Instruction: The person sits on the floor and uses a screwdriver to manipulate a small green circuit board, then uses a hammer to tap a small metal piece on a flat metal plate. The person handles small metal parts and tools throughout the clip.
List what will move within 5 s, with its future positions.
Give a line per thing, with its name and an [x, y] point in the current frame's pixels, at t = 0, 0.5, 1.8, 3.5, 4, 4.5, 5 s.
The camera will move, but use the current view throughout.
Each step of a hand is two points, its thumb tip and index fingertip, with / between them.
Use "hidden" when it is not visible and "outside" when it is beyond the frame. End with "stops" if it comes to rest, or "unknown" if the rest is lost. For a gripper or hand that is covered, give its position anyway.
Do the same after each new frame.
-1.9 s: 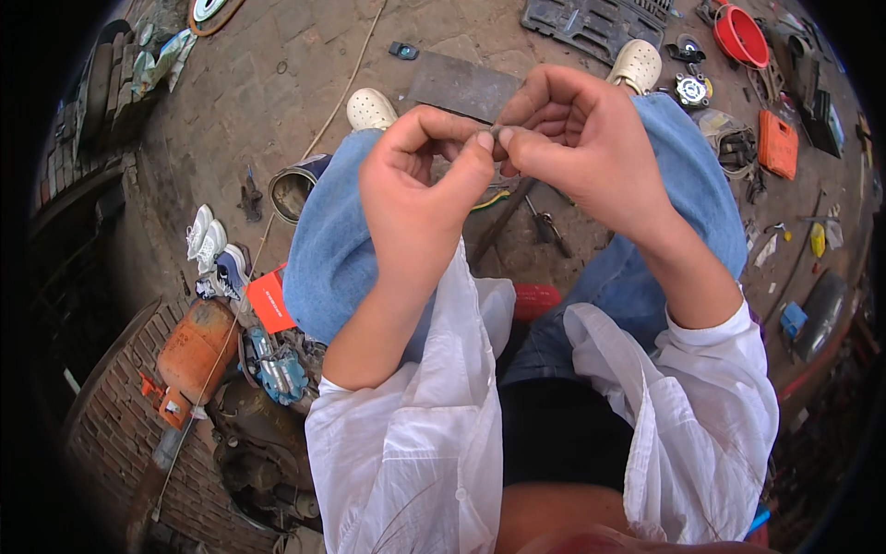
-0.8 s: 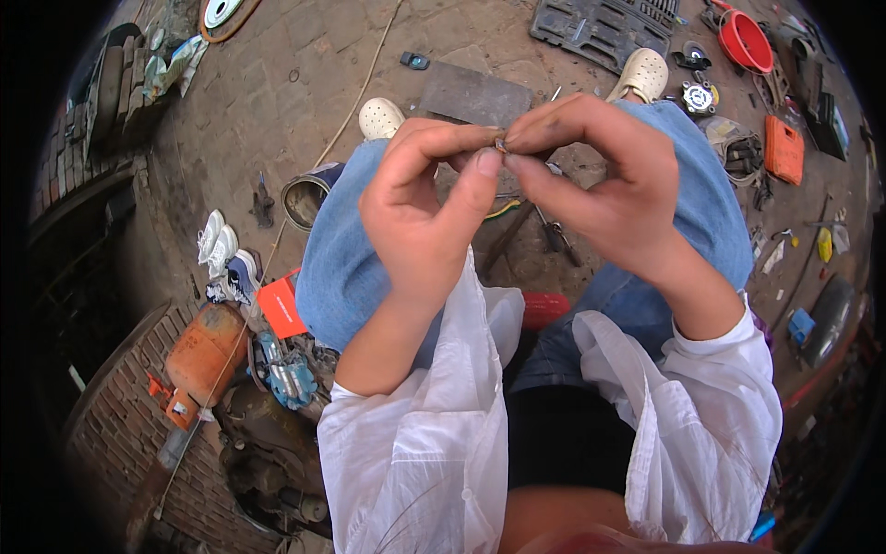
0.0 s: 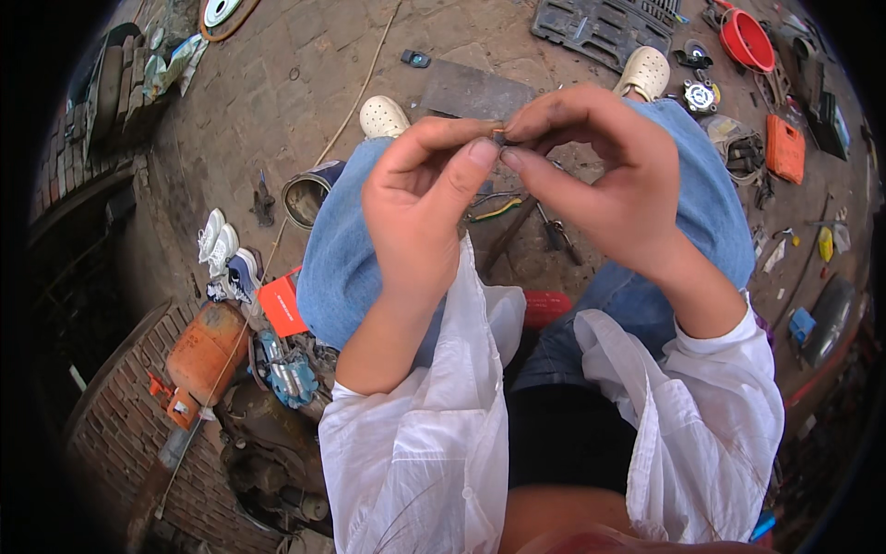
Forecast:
small thin metal disc: [498, 137] [501, 141] [521, 102] hidden hidden hidden hidden
left hand: [489, 150]/[482, 128] [483, 147]/[484, 135] [452, 135]/[452, 118] [220, 227]/[224, 244] [222, 229]/[228, 245] [229, 219]/[230, 237] [235, 225]/[235, 234]
right hand: [521, 158]/[526, 130] [518, 158]/[524, 123] [539, 88]/[510, 90] [476, 106]/[481, 101] [475, 99]/[481, 94] [473, 107]/[480, 101] [469, 97]/[472, 91]

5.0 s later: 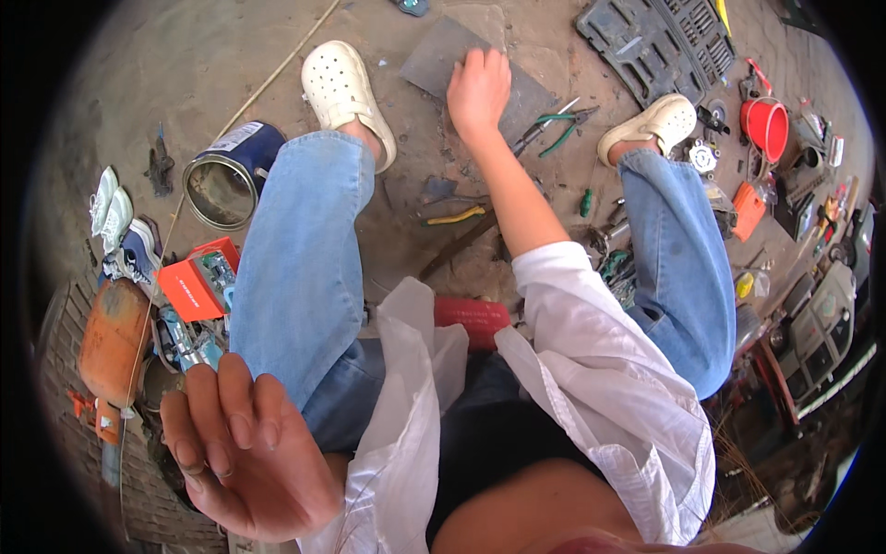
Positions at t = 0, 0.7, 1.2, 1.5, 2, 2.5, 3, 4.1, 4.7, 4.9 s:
small thin metal disc: hidden hidden hidden hidden [480, 102] [644, 483] [669, 479] [661, 469] [656, 465] [654, 455]
left hand: [203, 488]/[186, 456] [211, 509]/[193, 475] [216, 509]/[197, 476] [218, 511]/[199, 479] [211, 468]/[211, 429] [594, 478]/[635, 477] [656, 491]/[671, 481] [644, 463]/[656, 466] [639, 455]/[653, 466] [629, 446]/[646, 465]
right hand: [461, 72]/[469, 67] [464, 72]/[474, 67] [461, 90]/[470, 85] [458, 88]/[468, 84] [479, 106]/[480, 109] [666, 480]/[608, 504] [680, 480]/[639, 481] [691, 483]/[656, 461] [670, 479]/[666, 455] [663, 467]/[665, 448]

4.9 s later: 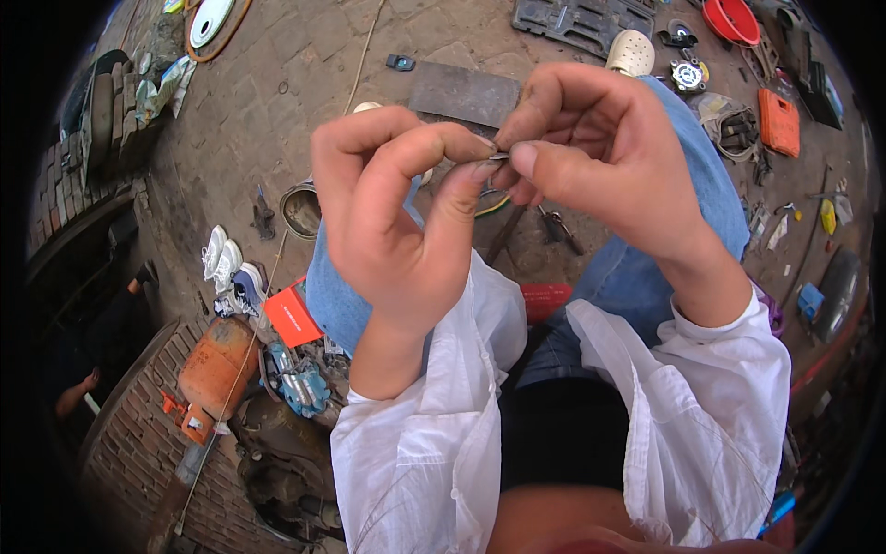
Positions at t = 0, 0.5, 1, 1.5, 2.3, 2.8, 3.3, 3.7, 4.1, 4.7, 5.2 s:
small thin metal disc: [500, 157] [497, 153] [474, 133] [477, 81] [496, 129] [500, 139] [534, 91] [527, 108] hidden hidden hidden
left hand: [476, 163]/[458, 143] [474, 160]/[459, 142] [464, 145]/[456, 130] [464, 94]/[458, 81] [362, 65]/[371, 63] [435, 147]/[436, 144] [453, 117]/[457, 116] [442, 109]/[447, 112] [443, 109]/[449, 111] [413, 97]/[442, 107] [395, 91]/[442, 97]
right hand: [514, 160]/[513, 149] [516, 155]/[517, 146] [498, 135]/[490, 132] [493, 72]/[480, 68] [573, 8]/[568, 9] [507, 133]/[506, 135] [540, 89]/[538, 90] [529, 104]/[529, 108] [519, 101]/[527, 99] stops

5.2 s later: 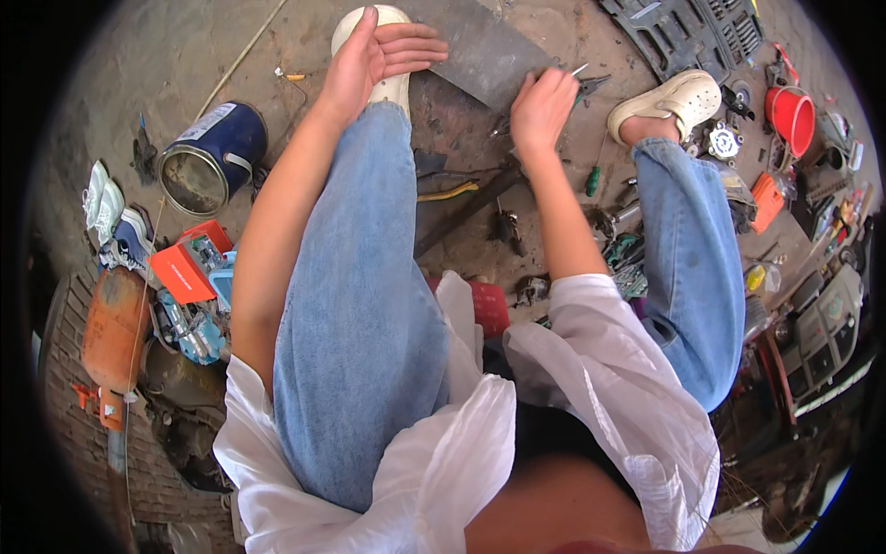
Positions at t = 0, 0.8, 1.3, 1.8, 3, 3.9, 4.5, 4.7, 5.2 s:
left hand: [363, 5]/[431, 32] [387, 17]/[436, 38] [396, 19]/[436, 40] [402, 20]/[437, 40] [403, 26]/[432, 40] [398, 33]/[420, 44] [402, 37]/[422, 46] [407, 40]/[424, 47] [412, 39]/[428, 47]
right hand: [527, 78]/[542, 78] [521, 84]/[536, 86] [535, 71]/[549, 73] [522, 88]/[535, 93] [528, 76]/[541, 80] [513, 89]/[527, 91] [509, 96]/[523, 96] [523, 80]/[537, 83] [506, 108]/[518, 110]

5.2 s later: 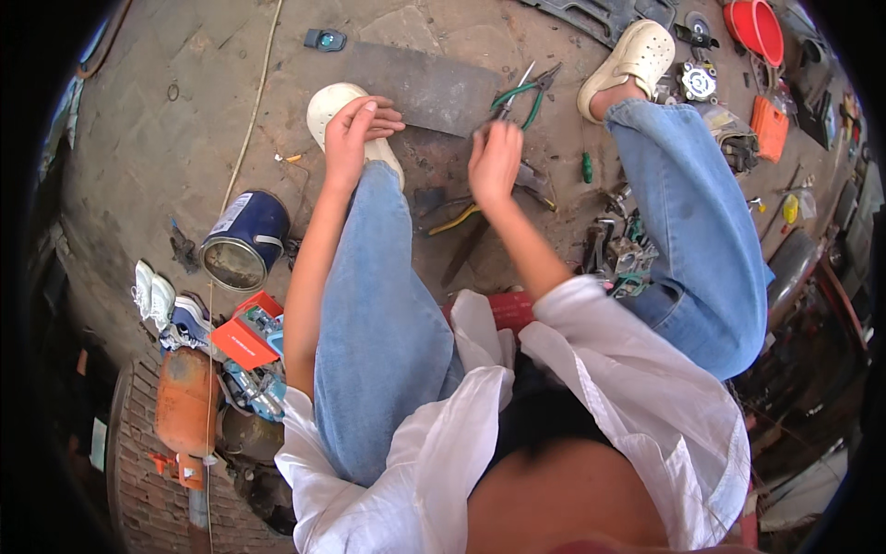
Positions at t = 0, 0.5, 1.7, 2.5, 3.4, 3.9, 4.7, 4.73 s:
small thin metal disc: hidden [462, 135] [433, 168] [428, 152] hidden hidden hidden hidden
left hand: [370, 103]/[388, 104] [399, 133]/[407, 102] [416, 146]/[407, 142] [409, 143]/[403, 132] [305, 94]/[374, 76] outside [656, 127]/outside [640, 99]/outside
right hand: [478, 130]/[489, 128] [475, 120]/[446, 130] [439, 148]/[385, 170] [437, 140]/[365, 145] [516, 75]/[459, 72] [720, 172]/outside [738, 330]/[741, 314] [729, 316]/[727, 291]

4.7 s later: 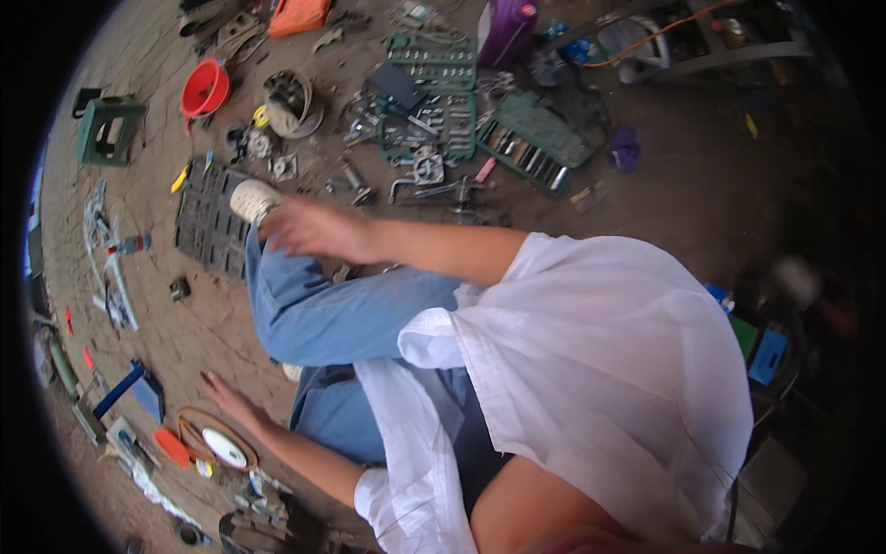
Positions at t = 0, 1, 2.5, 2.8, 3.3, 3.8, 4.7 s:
left hand: [211, 368]/[202, 366] [224, 404]/[217, 402] [265, 461]/[261, 474] [251, 448]/[249, 459] [300, 437]/[294, 439] [300, 427]/[296, 424] [269, 445]/[267, 445]
right hand: [292, 197]/[269, 228] [393, 67]/[427, 96] [299, 310]/[301, 303] [305, 293]/[306, 285] [298, 288]/[296, 282] [297, 291]/[294, 279] [229, 402]/[225, 390]

